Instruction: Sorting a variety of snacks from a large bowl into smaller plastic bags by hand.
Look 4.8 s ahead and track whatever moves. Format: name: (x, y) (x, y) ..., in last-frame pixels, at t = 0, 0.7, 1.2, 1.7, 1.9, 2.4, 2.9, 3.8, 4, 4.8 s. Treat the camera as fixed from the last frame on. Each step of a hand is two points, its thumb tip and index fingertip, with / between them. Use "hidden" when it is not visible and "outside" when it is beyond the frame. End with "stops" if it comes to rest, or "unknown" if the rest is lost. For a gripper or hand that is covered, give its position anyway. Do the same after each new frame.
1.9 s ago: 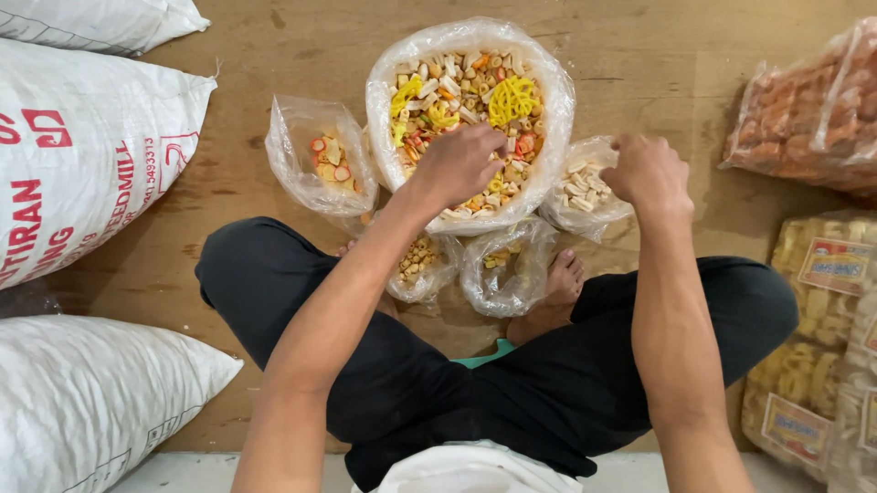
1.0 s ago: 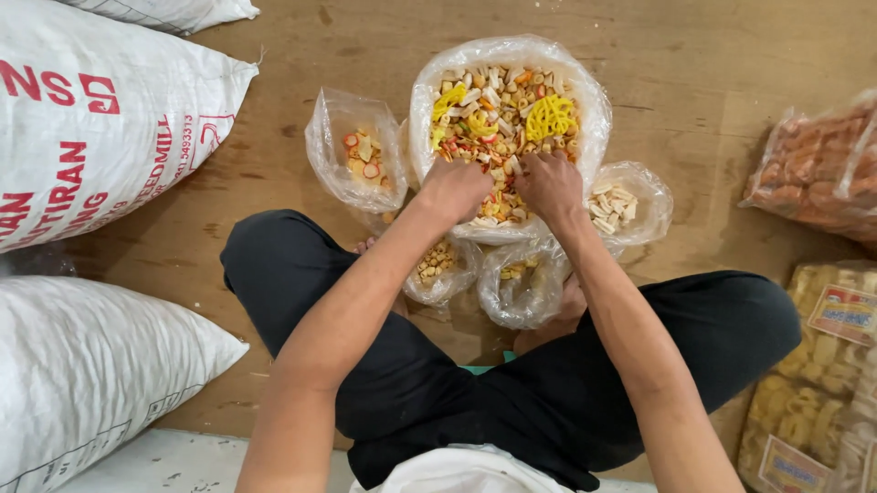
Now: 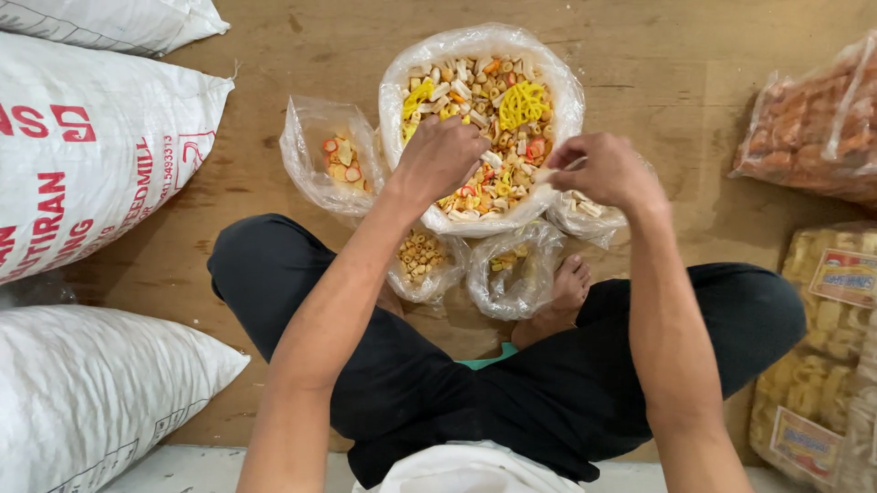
left hand: (471, 160)/(469, 158) (494, 167)/(481, 160) (442, 177)/(442, 178) (472, 197)/(463, 166) (486, 171)/(488, 133) (479, 124)/(483, 112) (431, 174)/(434, 184) (431, 167)/(432, 171) (445, 156)/(444, 156) (429, 153)/(429, 142)
right hand: (551, 191)/(549, 173) (506, 172)/(502, 149) (590, 181)/(588, 179) (568, 180)/(565, 167) (530, 180)/(526, 168) (483, 189)/(478, 179) (474, 189)/(468, 170) (460, 181)/(467, 176) (484, 163)/(486, 163) (463, 167)/(456, 157)

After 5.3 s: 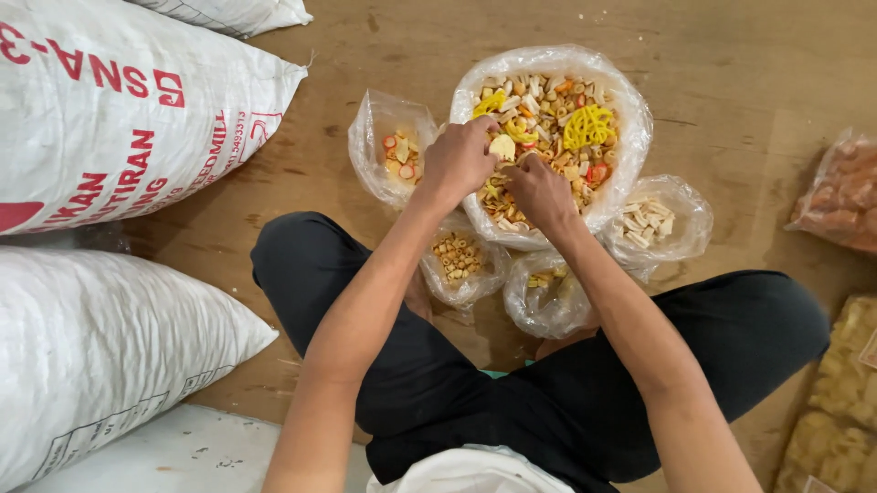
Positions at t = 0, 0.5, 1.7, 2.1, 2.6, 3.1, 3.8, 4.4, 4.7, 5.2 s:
pale round chip: (502, 148) (499, 140) (502, 142) (500, 142) (494, 143) (493, 144) (514, 137) (473, 133) hidden hidden
left hand: (496, 161)/(499, 133) (493, 153)/(497, 130) (497, 154)/(501, 136) (493, 155)/(499, 135) (485, 153)/(492, 134) (485, 154)/(492, 135) (513, 152)/(510, 131) (482, 150)/(469, 154) (419, 152)/(405, 140) (452, 166)/(442, 148)
right hand: (506, 185)/(502, 175) (507, 177)/(506, 172) (543, 181)/(540, 182) (514, 183)/(503, 171) (506, 188)/(511, 185) (507, 205)/(507, 199) (523, 147)/(523, 132) (513, 151)/(514, 106) (499, 183)/(480, 159) (491, 181)/(489, 178)

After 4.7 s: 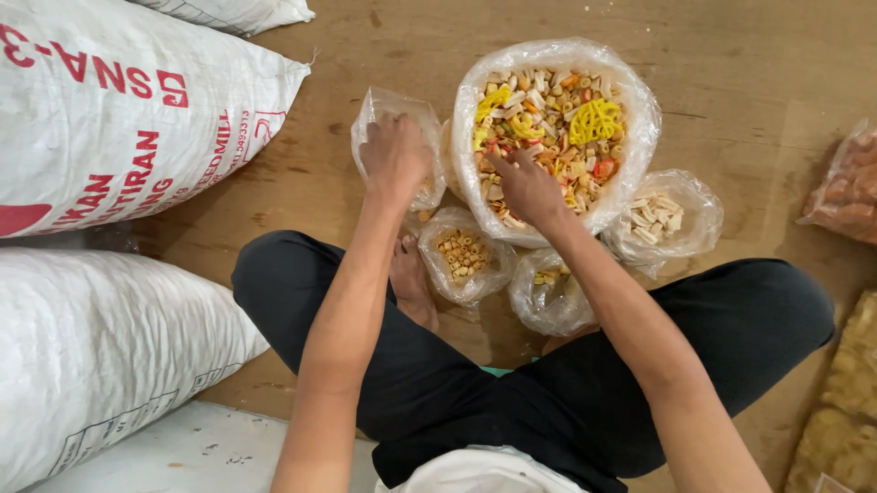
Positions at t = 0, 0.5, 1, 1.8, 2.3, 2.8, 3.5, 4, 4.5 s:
flat yellow chip: hidden hidden hidden (559, 143) (527, 151) (497, 130) (504, 119) (529, 126) (494, 130)
left hand: (423, 151)/(409, 138) (456, 164)/(445, 147) (521, 152)/(520, 154) (516, 146)/(517, 146) (529, 144)/(530, 135) (495, 120)/(487, 109) (498, 106)/(494, 95) (524, 123)/(521, 104) (497, 126)/(487, 108)
right hand: (504, 181)/(485, 157) (496, 179)/(494, 176) (526, 160)/(541, 142) (570, 158)/(561, 147) (544, 147)/(550, 134) (505, 174)/(491, 162) (533, 147)/(537, 116) (550, 137)/(548, 131) (553, 137)/(565, 121)

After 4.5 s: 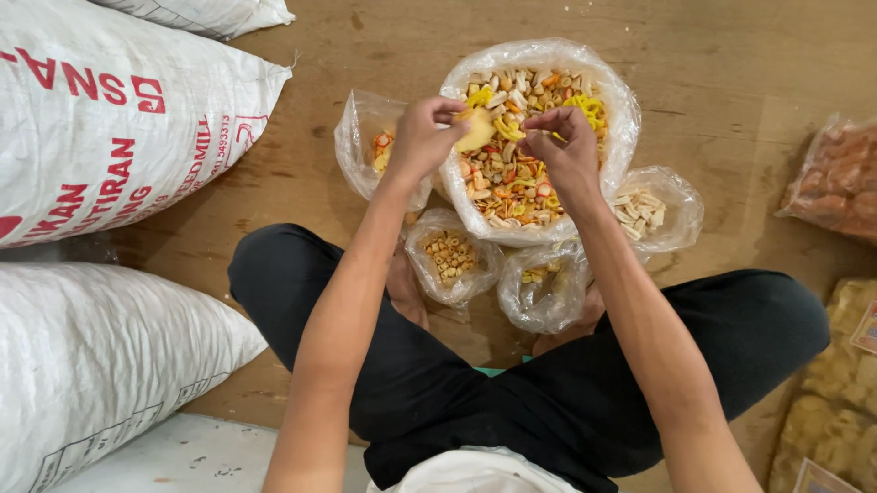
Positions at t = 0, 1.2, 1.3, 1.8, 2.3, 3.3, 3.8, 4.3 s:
left hand: (478, 126)/(467, 108) (449, 159)/(449, 147) (450, 161)/(450, 147) (445, 161)/(443, 150) (448, 160)/(452, 148) (469, 176)/(474, 158) (474, 134)/(480, 120) (470, 147)/(475, 127)
right hand: (533, 136)/(544, 120) (485, 184)/(485, 177) (486, 184)/(487, 176) (484, 173)/(482, 163) (487, 178)/(489, 172) (486, 183)/(487, 178) (494, 151)/(495, 140) (495, 143)/(494, 141)

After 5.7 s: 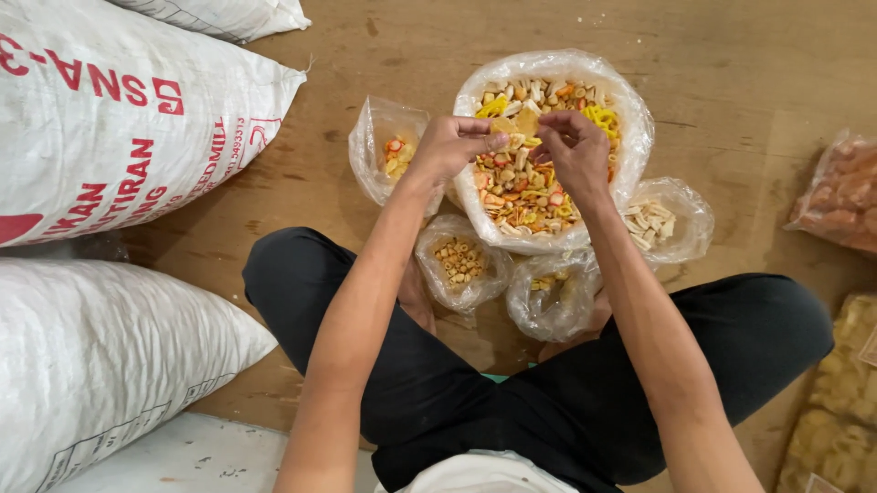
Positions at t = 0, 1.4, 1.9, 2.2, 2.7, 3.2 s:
orange-rimmed round cracker: hidden hidden hidden (507, 156) (411, 144) hidden
left hand: (507, 137)/(493, 129) (411, 155)/(392, 137) (455, 162)/(456, 144) (495, 171)/(498, 162) (403, 153)/(396, 152) (447, 168)/(433, 163)
right hand: (543, 130)/(541, 120) (483, 187)/(473, 176) (482, 190)/(481, 180) (516, 173)/(517, 152) (591, 190)/(590, 182) (598, 176)/(596, 177)

